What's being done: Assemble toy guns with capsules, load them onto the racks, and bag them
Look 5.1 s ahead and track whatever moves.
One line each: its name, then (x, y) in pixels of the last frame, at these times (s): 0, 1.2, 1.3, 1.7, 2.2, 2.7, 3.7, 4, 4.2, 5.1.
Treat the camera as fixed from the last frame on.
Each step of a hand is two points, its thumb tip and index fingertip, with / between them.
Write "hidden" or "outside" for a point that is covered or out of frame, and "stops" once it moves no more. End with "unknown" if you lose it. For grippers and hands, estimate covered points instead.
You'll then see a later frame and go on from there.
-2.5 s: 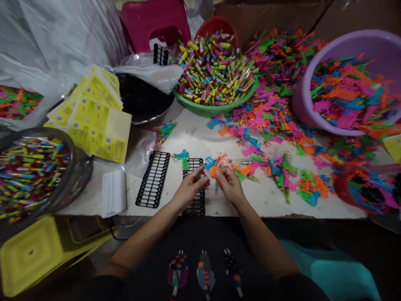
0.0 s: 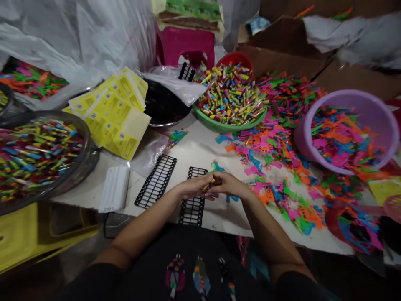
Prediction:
green toy gun: (217, 166) (217, 166) (216, 172) (219, 169) (221, 179) (224, 180) (232, 188) stops
small bunch of colorful capsules: (208, 185) (202, 181) (198, 178) (197, 178) (202, 181) (209, 189) (209, 177) (204, 175) (208, 179) (216, 193)
pink toy gun: hidden hidden hidden hidden hidden hidden (221, 179) (226, 175) (224, 178) (228, 189)
left hand: (212, 175)/(221, 177) (208, 179)/(209, 178) (208, 181)/(206, 177) (206, 178)/(205, 175) (212, 184)/(211, 179) (214, 191)/(218, 183) (218, 177)/(216, 178) (214, 174)/(214, 175) (216, 178)/(215, 182) (221, 194)/(219, 198)
right hand: (209, 191)/(205, 182) (211, 182)/(208, 177) (214, 176)/(211, 170) (218, 171)/(219, 164) (219, 174)/(218, 170) (223, 176)/(222, 174) (225, 176)/(226, 167) (224, 169)/(223, 175) (221, 170)/(223, 177) (223, 182)/(227, 189)

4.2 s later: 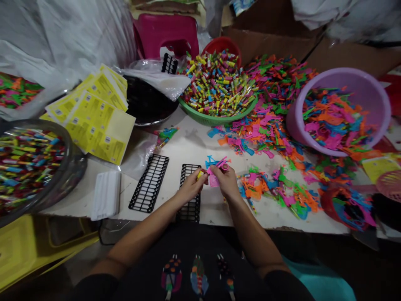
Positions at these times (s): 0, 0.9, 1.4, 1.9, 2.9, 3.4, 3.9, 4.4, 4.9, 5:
small bunch of colorful capsules: (200, 176) (210, 188) (212, 189) (205, 176) hidden hidden hidden hidden hidden hidden
pink toy gun: (216, 172) (223, 183) (223, 183) (241, 179) stops
pink toy gun: hidden hidden hidden (247, 152) (219, 170) (221, 174) (247, 184) stops
handful of colorful capsules: hidden hidden hidden hidden hidden hidden hidden (223, 101) (222, 115) (211, 135)
left hand: (208, 174)/(208, 178) (214, 189)/(213, 193) (215, 190)/(213, 189) (208, 181)/(209, 172) (210, 176)/(212, 176) (215, 182)/(216, 190) (194, 177)/(194, 167) (191, 174)/(193, 169) (187, 159)/(189, 153) (192, 157)/(197, 151)
right hand: (213, 165)/(215, 172) (216, 177)/(221, 183) (216, 177)/(219, 185) (244, 150)/(248, 154) (214, 166)/(214, 171) (213, 170)/(213, 177) (241, 121)/(244, 114) (220, 107)/(220, 100) (222, 112)/(230, 104) (211, 134)/(216, 125)

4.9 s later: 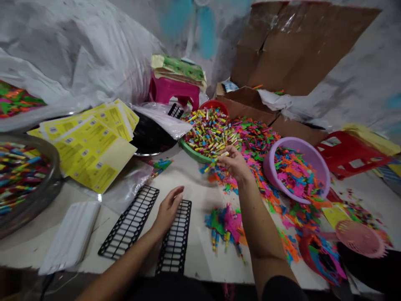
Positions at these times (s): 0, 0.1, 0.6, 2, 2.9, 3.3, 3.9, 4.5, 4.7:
handful of colorful capsules: (218, 161) (208, 176) (182, 209) (184, 206) (173, 205) (170, 205) (168, 211) stops
heap of multicolored toy guns: (252, 171) (252, 171) (252, 171) (252, 171) (252, 171) (237, 183) (213, 191) (216, 181) (215, 182)
left hand: (182, 195)/(184, 188) (189, 195)/(192, 188) (188, 201)/(191, 200) (184, 198)/(188, 197) unknown
right hand: (219, 158)/(224, 152) (209, 176)/(213, 168) (203, 164)/(201, 160) (186, 203)/(182, 201) (275, 191)/(278, 192) (235, 180)/(239, 184) (211, 218)/(210, 212) (238, 152)/(245, 151) (236, 158)/(241, 156)

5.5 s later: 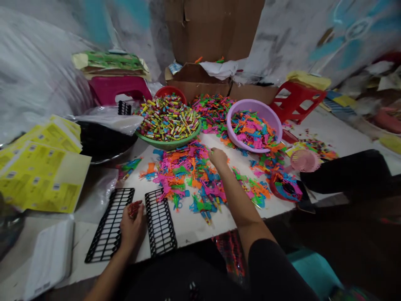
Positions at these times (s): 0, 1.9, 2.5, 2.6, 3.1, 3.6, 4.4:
handful of colorful capsules: (134, 209) (139, 210) (155, 211) (147, 218) (149, 222) (154, 225) (116, 187)
orange toy gun: hidden hidden hidden hidden (184, 206) (176, 204) (124, 170)
left hand: (143, 206)/(139, 203) (147, 205)/(144, 204) (170, 210)/(169, 207) (164, 214)/(163, 214) (163, 220)/(161, 218) (166, 224)/(164, 215) (126, 185)/(122, 184)

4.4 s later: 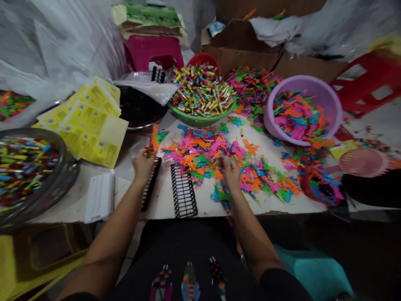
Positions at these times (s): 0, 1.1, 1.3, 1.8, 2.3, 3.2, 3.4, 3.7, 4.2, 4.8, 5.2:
handful of colorful capsules: (148, 153) (189, 170) (184, 172) (185, 174) (187, 192) (197, 167) (195, 165) (190, 188) (185, 184) (185, 186) (186, 189)
green toy gun: hidden (228, 125) (228, 128) (246, 141) (206, 179) (236, 176) (239, 173) (239, 173) (239, 173) hidden hidden
orange toy gun: hidden hidden hidden hidden (253, 147) (253, 147) (253, 147) (253, 147) (269, 139) (207, 185) (204, 184)
left hand: (157, 152)/(153, 151) (197, 171)/(198, 170) (193, 174)/(192, 176) (197, 175)/(196, 171) (197, 194)/(197, 185) (199, 170)/(201, 165) (194, 166)/(198, 160) (191, 191)/(195, 188) (185, 185)/(189, 180) (202, 193)/(197, 190) (196, 190)/(192, 189)
right hand: (226, 158)/(220, 157) (225, 130)/(219, 127) (229, 132)/(222, 127) (238, 141)/(237, 145) (205, 177)/(201, 176) (236, 174)/(236, 176) (247, 166)/(247, 167) (259, 149)/(260, 146) (266, 137)/(265, 138) (210, 177)/(209, 166) (210, 182)/(212, 188)

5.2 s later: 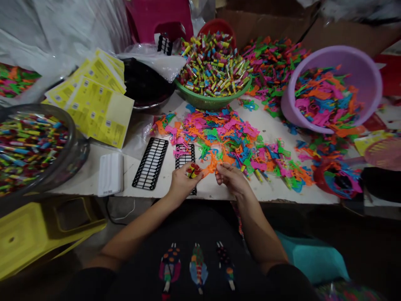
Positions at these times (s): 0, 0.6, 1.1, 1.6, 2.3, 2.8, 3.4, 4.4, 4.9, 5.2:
handful of colorful capsules: (192, 171) (191, 169) (195, 168) (190, 171) (193, 176) (198, 181) hidden (181, 147) (188, 166) (184, 170)
orange toy gun: (211, 166) (209, 170) (209, 169) (211, 170) (219, 170) (215, 175) (223, 160) stops
left hand: (202, 173)/(198, 171) (204, 174)/(199, 173) (204, 174)/(201, 171) (205, 174)/(201, 173) (207, 178)/(202, 172) (209, 186)/(207, 180) unknown
right hand: (217, 166)/(218, 171) (214, 164)/(220, 174) (212, 165)/(218, 173) (210, 168)/(211, 173) (218, 165)/(220, 169) (215, 169)/(216, 174) (207, 167)/(205, 164) (267, 147)/(276, 145) (244, 129)/(249, 127) unknown

